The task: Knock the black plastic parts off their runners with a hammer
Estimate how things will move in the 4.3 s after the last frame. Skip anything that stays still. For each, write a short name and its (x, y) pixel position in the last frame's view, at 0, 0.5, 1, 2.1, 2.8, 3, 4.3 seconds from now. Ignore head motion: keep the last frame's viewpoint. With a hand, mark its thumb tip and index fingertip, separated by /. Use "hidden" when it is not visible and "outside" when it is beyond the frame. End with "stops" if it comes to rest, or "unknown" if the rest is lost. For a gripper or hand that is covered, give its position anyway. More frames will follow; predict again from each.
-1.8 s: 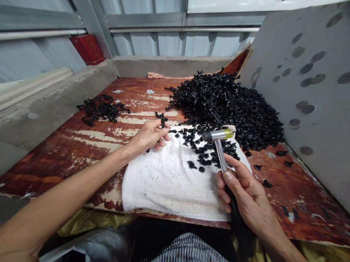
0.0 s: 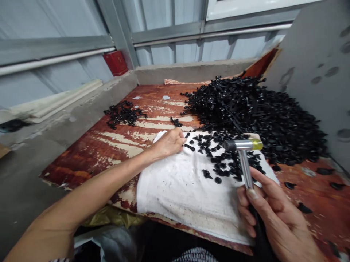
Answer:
hammer with yellow and black tips: (251, 194) (253, 195) (253, 194) (237, 185) (216, 155) (217, 156) hidden
branched black plastic runner: (183, 143) (186, 143) (186, 144) (186, 145) (185, 146) (186, 146) (180, 150)
left hand: (184, 141)/(183, 143) (187, 139)/(181, 147) (188, 141)/(181, 148) (187, 142)/(181, 145) (188, 144)/(180, 147) (189, 145)/(181, 148) (188, 147)/(188, 146)
right hand: (251, 188)/(245, 169) (253, 186)/(246, 168) (251, 186)/(246, 168) (236, 181)/(227, 160) (221, 163)/(203, 138) (221, 162)/(205, 139) unknown

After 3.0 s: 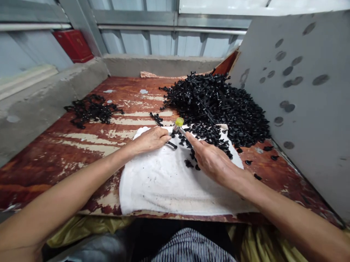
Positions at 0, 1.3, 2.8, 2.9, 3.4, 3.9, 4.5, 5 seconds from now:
hammer with yellow and black tips: (196, 147) hidden (218, 177) (218, 177) (218, 177) (217, 176) (207, 154) (200, 152)
branched black plastic runner: (167, 141) (162, 146) (164, 144) (164, 144) (163, 144) (162, 142) stops
left hand: (170, 139)/(163, 144) (170, 142)/(169, 141) (173, 141)/(173, 140) (173, 141)/(172, 140) (173, 141)/(172, 140) (171, 143)/(170, 140) (169, 143)/(169, 143) (170, 145)/(169, 143)

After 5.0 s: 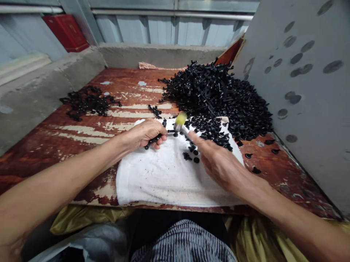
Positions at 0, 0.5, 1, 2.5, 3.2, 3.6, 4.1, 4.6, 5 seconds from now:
hammer with yellow and black tips: (198, 144) (213, 149) (217, 166) hidden (228, 180) (227, 180) (227, 180) (223, 181) (218, 185)
branched black plastic runner: (158, 137) (159, 140) (158, 143) (166, 155) (167, 158) (163, 153) (163, 152) (166, 151) (166, 159)
left hand: (168, 137)/(166, 135) (163, 134)/(162, 133) (154, 141)/(156, 143) (178, 151)/(169, 158) (181, 153)/(182, 144) (174, 154)/(179, 142) (162, 153)/(165, 140) (166, 153)/(166, 149) (164, 159)/(171, 150)
right hand: (206, 152)/(190, 131) (212, 153)/(203, 129) (216, 166)/(208, 145) unknown

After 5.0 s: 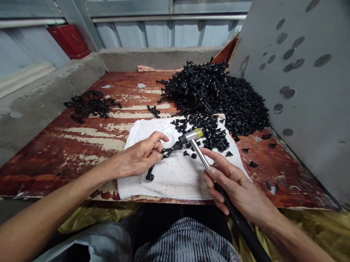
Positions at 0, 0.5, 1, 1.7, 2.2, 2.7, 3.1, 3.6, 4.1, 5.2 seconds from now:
hammer with yellow and black tips: (213, 176) (205, 176) (218, 179) (217, 178) (216, 178) (221, 172) (213, 161) (206, 158) (212, 158) (218, 170)
branched black plastic runner: (163, 154) (164, 160) (168, 150) (169, 150) (169, 150) (168, 149) (168, 149) (168, 148) (167, 149) (160, 141)
left hand: (161, 154)/(168, 146) (165, 147)/(168, 141) (171, 141)/(169, 143) (173, 141)/(170, 145) (173, 141)/(170, 145) (170, 141)/(169, 145) (170, 142)/(169, 145) (169, 141)/(169, 145) (169, 141)/(168, 146) (159, 145)/(162, 140)
right hand: (205, 165)/(197, 150) (197, 168)/(190, 152) (214, 169)/(207, 154) (213, 169)/(206, 154) (213, 169)/(205, 153) (216, 173)/(210, 148) (214, 172)/(199, 145) (217, 173)/(199, 144) (215, 171)/(199, 142) (217, 175)/(208, 147)

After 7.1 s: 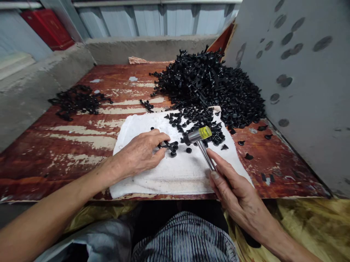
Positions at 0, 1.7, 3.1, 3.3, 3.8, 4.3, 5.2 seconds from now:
hammer with yellow and black tips: (214, 172) (218, 164) (199, 167) (202, 172) (212, 178) stops
branched black plastic runner: (164, 145) (163, 142) (177, 176) (167, 169) (165, 157) stops
left hand: (163, 148)/(170, 143) (164, 146)/(169, 140) (175, 169)/(178, 176) (167, 159)/(163, 170) (169, 150)/(158, 155) (172, 146)/(161, 152) (173, 147)/(162, 153)
right hand: (213, 174)/(204, 148) (218, 163)/(211, 141) (188, 162)/(180, 161) (193, 165)/(184, 163) (206, 170)/(195, 166) stops

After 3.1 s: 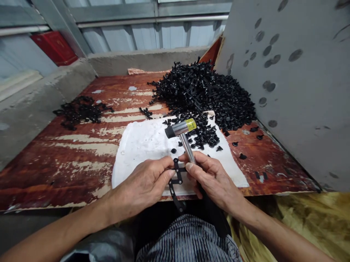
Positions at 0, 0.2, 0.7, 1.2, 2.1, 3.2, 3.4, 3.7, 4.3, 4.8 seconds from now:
hammer with yellow and black tips: (195, 167) (198, 172) (208, 177) (208, 177) (208, 178) (207, 178) (206, 178) (206, 178) (198, 158) (208, 155)
branched black plastic runner: (176, 177) (166, 171) (165, 161) (166, 158) stops
left hand: (173, 170)/(177, 177) (166, 161)/(163, 172) (168, 153)/(158, 158) (170, 150)/(160, 156) (171, 151)/(161, 157) (171, 151)/(161, 157) (171, 150)/(162, 157) (171, 151)/(162, 157) (167, 153)/(162, 159) (166, 155)/(162, 158)
right hand: (184, 163)/(178, 163) (189, 165)/(182, 165) (201, 170)/(192, 167) (202, 169)/(193, 168) (202, 170)/(193, 169) (201, 170)/(192, 169) (201, 171)/(191, 169) (200, 172)/(189, 170) (207, 170)/(188, 144) (210, 165)/(192, 135)

